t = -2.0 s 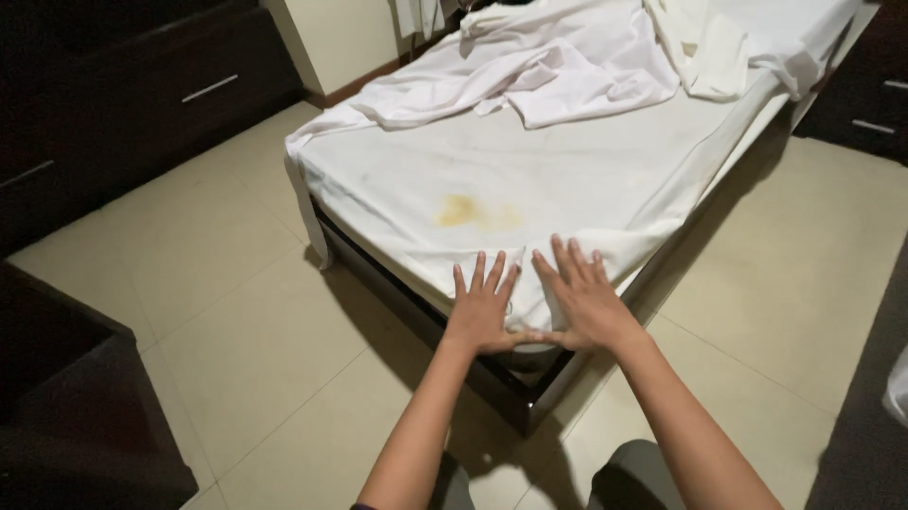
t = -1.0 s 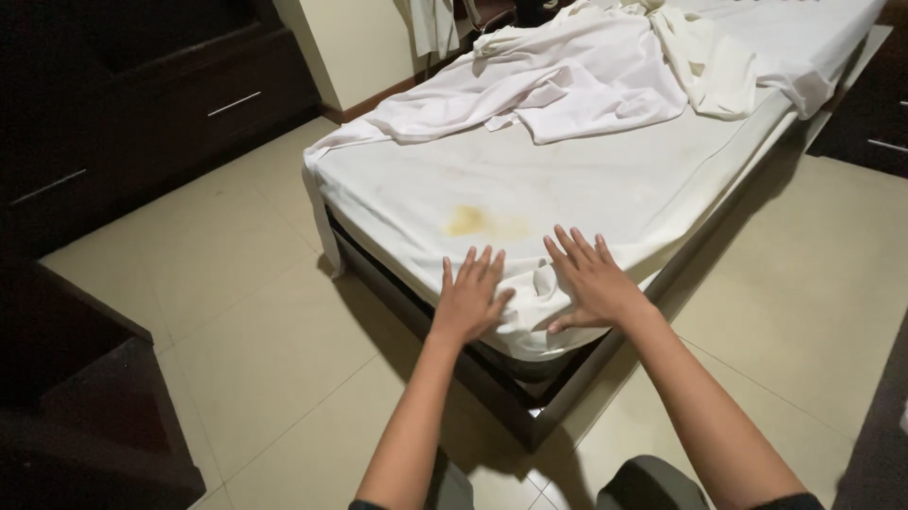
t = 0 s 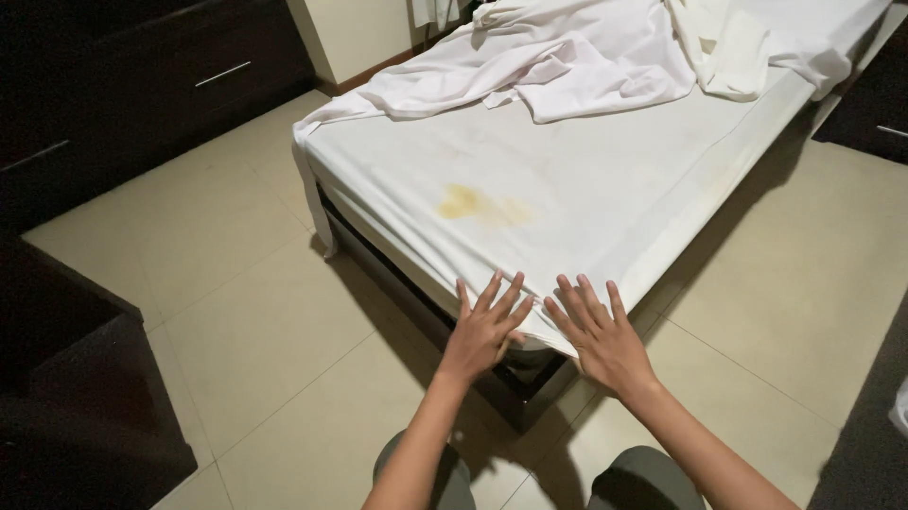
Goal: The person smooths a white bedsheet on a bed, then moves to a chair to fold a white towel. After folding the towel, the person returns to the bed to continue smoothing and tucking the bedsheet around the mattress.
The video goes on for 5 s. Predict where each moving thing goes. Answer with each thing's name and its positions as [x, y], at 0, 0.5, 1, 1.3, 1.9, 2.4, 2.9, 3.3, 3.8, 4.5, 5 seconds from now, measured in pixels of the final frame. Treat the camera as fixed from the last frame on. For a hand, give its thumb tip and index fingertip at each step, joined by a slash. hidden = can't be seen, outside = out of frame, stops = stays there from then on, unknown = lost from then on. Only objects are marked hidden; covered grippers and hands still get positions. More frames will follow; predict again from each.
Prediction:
left hand: [525, 336]/[538, 297] [506, 290]/[498, 247] [519, 307]/[524, 268] [508, 299]/[518, 269] [508, 321]/[515, 285] [512, 338]/[505, 281] [526, 324]/[512, 263] [523, 323]/[518, 280] [507, 359]/[506, 324] [529, 312]/[525, 254] [519, 305]/[521, 283]
right hand: [578, 340]/[546, 297] [541, 327]/[558, 246] [532, 323]/[533, 250] [543, 311]/[521, 265] [547, 325]/[526, 277] [521, 344]/[535, 262] [525, 330]/[545, 253] [527, 330]/[536, 269] [528, 344]/[546, 270] [534, 328]/[530, 236] [532, 322]/[515, 267]

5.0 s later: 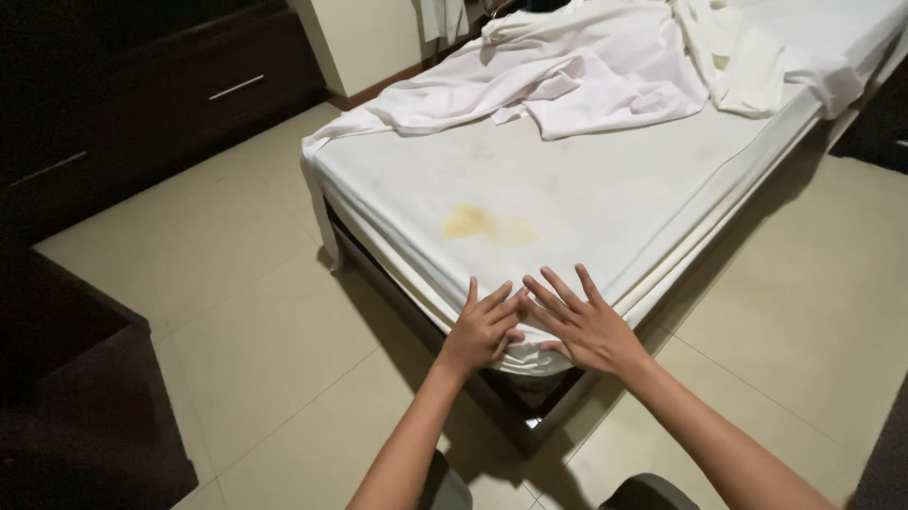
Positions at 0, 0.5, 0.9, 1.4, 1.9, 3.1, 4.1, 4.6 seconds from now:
left hand: [523, 335]/[525, 311] [540, 341]/[539, 303] [534, 360]/[535, 323] [501, 378]/[506, 326] [524, 353]/[529, 325] [486, 341]/[531, 314] [493, 392]/[511, 351] [519, 356]/[529, 293]
right hand: [536, 356]/[519, 297] [543, 339]/[547, 288] [543, 349]/[539, 295] [552, 383]/[572, 305] [577, 342]/[563, 312] [584, 342]/[556, 308] [584, 380]/[576, 348] [540, 356]/[544, 295]

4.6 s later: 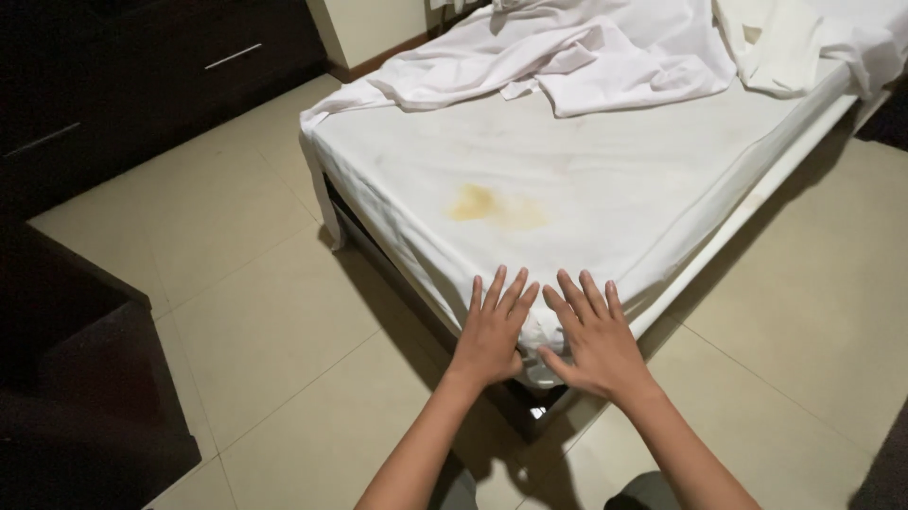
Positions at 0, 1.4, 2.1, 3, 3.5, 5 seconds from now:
white fitted mattress cover with yellow stain: [536, 184] [511, 175] [490, 213] stops
pinkish-white bedsheet: [600, 48] [600, 48] [596, 54] [574, 63] [567, 65] [564, 69]
left hand: [520, 347]/[533, 281] [484, 158]/[465, 137] [481, 157]/[465, 136] [502, 202]/[519, 168] [508, 197]/[509, 185] [555, 191]/[569, 155]
right hand: [543, 348]/[549, 284] [527, 157]/[536, 133] [558, 145]/[557, 115] [520, 214]/[515, 179] [566, 186]/[564, 141] [557, 183]/[582, 132]

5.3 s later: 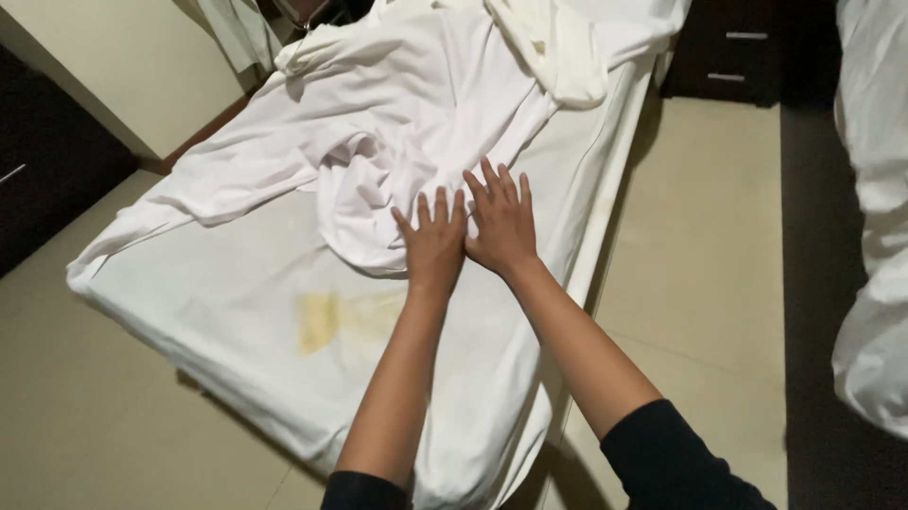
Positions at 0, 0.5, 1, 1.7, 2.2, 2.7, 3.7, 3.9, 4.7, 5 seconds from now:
pinkish-white bedsheet: [411, 127] [434, 101] [434, 92] [445, 109] [463, 85] [444, 89] [493, 96] [498, 92] [448, 110] [452, 114]
left hand: [455, 228]/[457, 193] [458, 199]/[459, 158] [504, 190]/[500, 158] [494, 167]/[497, 128] [498, 160]/[503, 109] [505, 163]/[513, 116] [550, 192]/[551, 143] [568, 187]/[564, 139] [522, 141]/[481, 122] [513, 148]/[489, 117]
right hand: [473, 220]/[469, 169] [494, 208]/[509, 152] [502, 204]/[521, 152] [525, 176]/[551, 130] [540, 147]/[557, 92] [550, 122]/[538, 92] [607, 172]/[591, 126] [611, 177]/[595, 126] [529, 139]/[556, 102] [534, 137]/[537, 107]

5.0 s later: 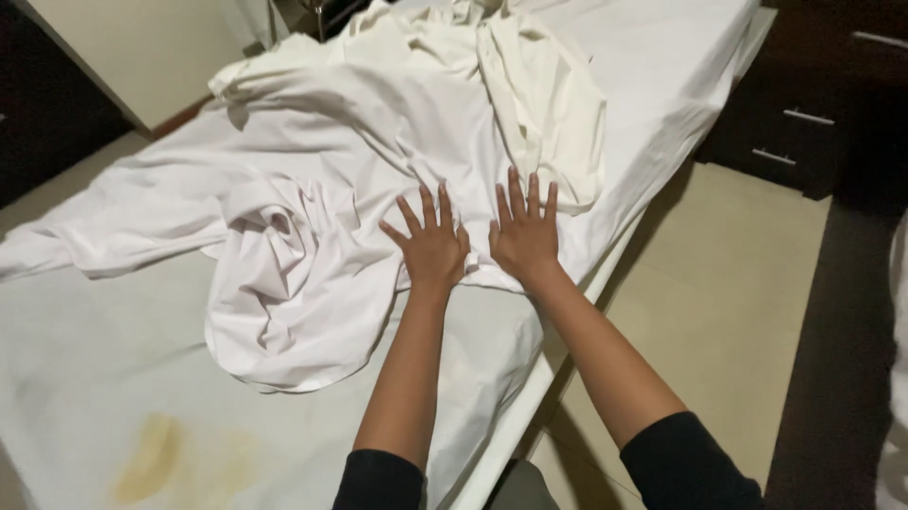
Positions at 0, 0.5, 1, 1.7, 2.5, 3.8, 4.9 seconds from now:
pinkish-white bedsheet: [369, 191] [380, 196] [383, 221] [363, 214] [369, 224] [386, 241] [373, 258]
left hand: [463, 227]/[439, 185] [471, 265]/[455, 229] [483, 302]/[459, 269] [445, 274]/[424, 222] [437, 278]/[434, 249] [522, 333]/[519, 270] [561, 443]/[556, 368]
right hand: [490, 222]/[503, 183] [514, 257]/[520, 212] [535, 287]/[535, 249] [462, 275]/[481, 222] [482, 277]/[477, 242] [546, 332]/[536, 249] [565, 378]/[566, 318]

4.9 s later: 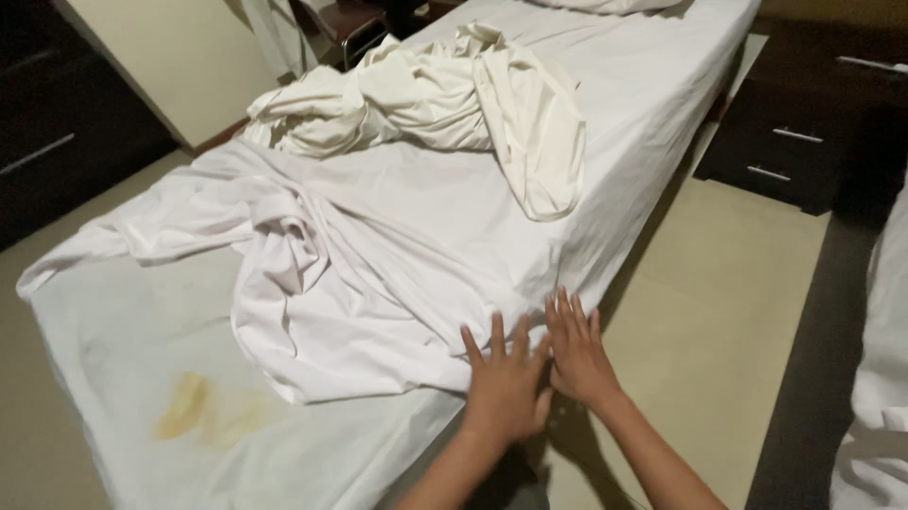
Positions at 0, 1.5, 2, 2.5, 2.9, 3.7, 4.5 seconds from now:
pinkish-white bedsheet: [397, 244] [386, 240] [375, 247] [364, 241] [363, 257] [346, 259] [357, 254]
left hand: [547, 396]/[544, 335] [436, 330]/[426, 293] [395, 313]/[396, 284] [379, 295]/[381, 272] [383, 328]/[391, 310] [357, 305]/[343, 274] [375, 301]/[369, 275]
right hand: [557, 352]/[556, 298] [482, 332]/[480, 285] [476, 331]/[478, 282] [409, 318]/[416, 270] [425, 369]/[413, 318] [385, 317]/[415, 263] [396, 314]/[413, 264]

